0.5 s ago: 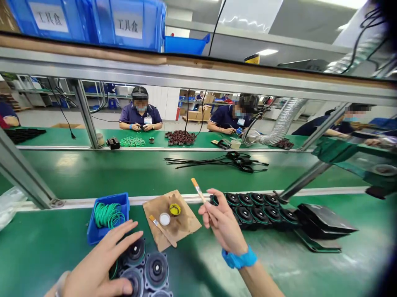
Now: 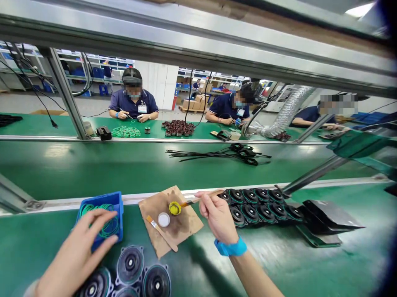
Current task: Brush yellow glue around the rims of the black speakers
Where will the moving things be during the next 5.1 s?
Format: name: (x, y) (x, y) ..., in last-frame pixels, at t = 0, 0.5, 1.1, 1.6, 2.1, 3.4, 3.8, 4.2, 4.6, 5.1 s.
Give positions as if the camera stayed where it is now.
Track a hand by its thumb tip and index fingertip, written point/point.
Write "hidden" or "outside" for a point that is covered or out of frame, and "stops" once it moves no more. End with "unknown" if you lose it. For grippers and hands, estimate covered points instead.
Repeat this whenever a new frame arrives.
wooden-handled glue brush: (198, 199) (185, 200) (190, 197) (190, 199) (197, 243) outside outside outside outside hidden
left hand: (112, 239)/(113, 213) (91, 213)/(90, 196) (100, 243)/(108, 216) (79, 287)/(97, 247) outside outside outside outside outside outside
right hand: (201, 194)/(194, 198) (181, 196)/(181, 205) (190, 191)/(187, 198) (192, 189)/(191, 197) (194, 229)/(198, 245) outside outside outside outside unknown

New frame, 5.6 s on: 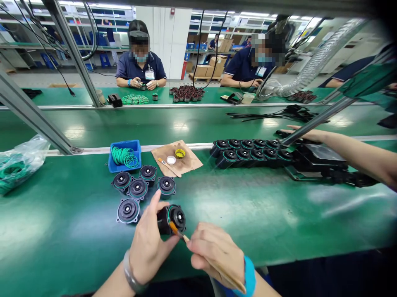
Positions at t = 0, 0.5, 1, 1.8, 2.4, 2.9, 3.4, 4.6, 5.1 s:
wooden-handled glue brush: (203, 254) (254, 244) (339, 240) (206, 149) (190, 144) (211, 149) (212, 193) (203, 192) (204, 194)
round black speaker: (172, 220) (179, 224) (234, 181) (238, 176) stops
round black speaker: (166, 186) (166, 186) (166, 186) (168, 191) (175, 201) (175, 200) (173, 199) (178, 208) (179, 206)
left hand: (172, 228)/(158, 192) (183, 243)/(159, 192) (236, 191)/(224, 161) (163, 198)/(170, 171) (175, 210)/(165, 183) (176, 211)/(165, 184) (176, 208)/(160, 182) (176, 214)/(170, 185) (176, 210)/(172, 185)
right hand: (194, 267)/(185, 252) (252, 254)/(230, 246) (352, 239)/(321, 232) (205, 147)/(198, 152) (189, 141)/(187, 145) (215, 144)/(207, 150) (215, 186)/(207, 193) (199, 193)/(192, 197) (200, 195)/(198, 202)

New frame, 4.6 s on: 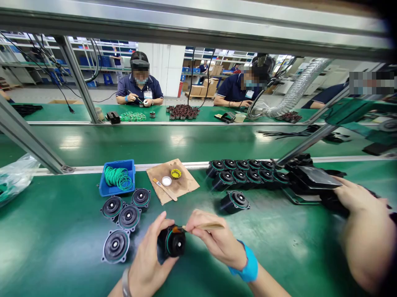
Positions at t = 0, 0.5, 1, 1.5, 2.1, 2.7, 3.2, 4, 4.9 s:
wooden-handled glue brush: (198, 228) (200, 231) (189, 264) (198, 278) (237, 265) (299, 264) (287, 265) outside (256, 274)
round black speaker: (172, 242) (173, 240) (172, 239) (170, 239) (174, 240) (180, 248) (181, 249) (192, 223) (214, 209)
round black speaker: (141, 198) (141, 198) (141, 198) (141, 198) (141, 198) (141, 198) (141, 198) (141, 198) (159, 217)
left hand: (170, 248)/(163, 214) (170, 244)/(165, 215) (172, 248)/(163, 215) (169, 250)/(156, 206) (177, 258)/(155, 206) (181, 264)/(167, 211) (183, 266)/(167, 211) (188, 235)/(180, 199) (158, 225)/(163, 193)
right hand: (193, 229)/(186, 232) (195, 232)/(193, 240) (182, 266)/(177, 260) (194, 282)/(189, 281) (233, 270)/(216, 266) (305, 263)/(284, 258) (292, 264)/(275, 260) outside/(287, 296) (246, 264)/(233, 258)

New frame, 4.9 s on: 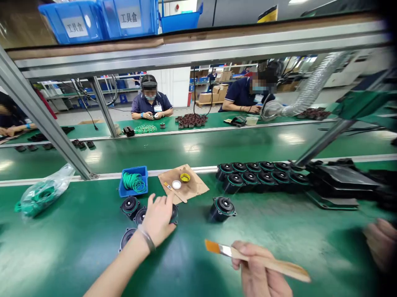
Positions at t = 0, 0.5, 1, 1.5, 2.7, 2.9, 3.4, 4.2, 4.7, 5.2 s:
wooden-handled glue brush: (256, 260) (218, 238) (214, 227) (210, 229) (200, 268) (203, 274) (239, 277) (315, 289) (326, 294) (208, 174)
round black speaker: (170, 214) (182, 241) (183, 243) (186, 251) (181, 242) (180, 241) (184, 249) (187, 230) (207, 205) (209, 207)
left hand: (169, 222)/(173, 193) (185, 261)/(179, 222) (187, 263)/(182, 232) (185, 259)/(188, 238) (179, 255)/(179, 232) (183, 260)/(180, 232) (188, 271)/(185, 236) (192, 239)/(174, 208) (210, 218)/(192, 189) (143, 225)/(154, 199)
right hand: (246, 251)/(235, 247) (217, 232)/(211, 239) (212, 222)/(207, 230) (208, 227)/(202, 239) (194, 271)/(186, 268) (197, 277)/(192, 277) (235, 279)/(219, 273) (323, 291)/(296, 281) (331, 294)/(303, 286) (204, 176)/(202, 181)

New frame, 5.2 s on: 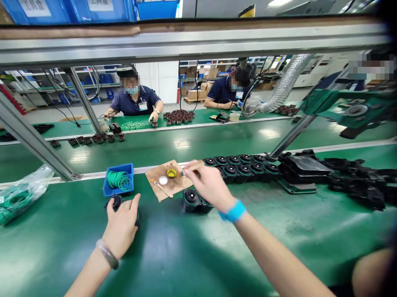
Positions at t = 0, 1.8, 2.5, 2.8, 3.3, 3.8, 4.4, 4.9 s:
wooden-handled glue brush: (191, 169) hidden (188, 213) (185, 214) (183, 219) (178, 232) (175, 264) (220, 245)
round black speaker: (130, 216) (159, 226) (162, 232) (164, 236) (163, 236) (160, 234) (161, 234) (161, 230)
left hand: (129, 223)/(140, 196) (164, 238)/(152, 213) (163, 245)/(154, 215) (162, 247)/(159, 217) (162, 244)/(158, 216) (157, 239)/(157, 217) (162, 247)/(151, 212) (166, 244)/(152, 210)

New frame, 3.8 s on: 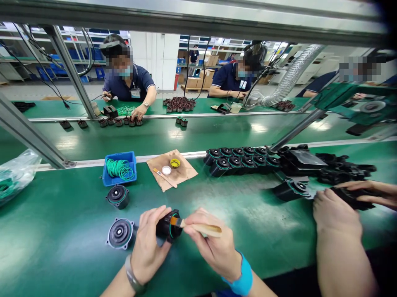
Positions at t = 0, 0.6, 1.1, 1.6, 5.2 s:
wooden-handled glue brush: (195, 227) (193, 260) (244, 240) (240, 234) (180, 155)
round black speaker: (169, 226) (169, 225) (169, 221) (176, 222) (213, 197)
left hand: (165, 230)/(166, 209) (169, 238)/(158, 204) (173, 234)/(158, 201) (177, 236)/(172, 211) unknown
right hand: (189, 227)/(186, 230) (189, 260)/(183, 262) (235, 240)/(221, 236) (236, 233)/(227, 235) (179, 154)/(178, 155)

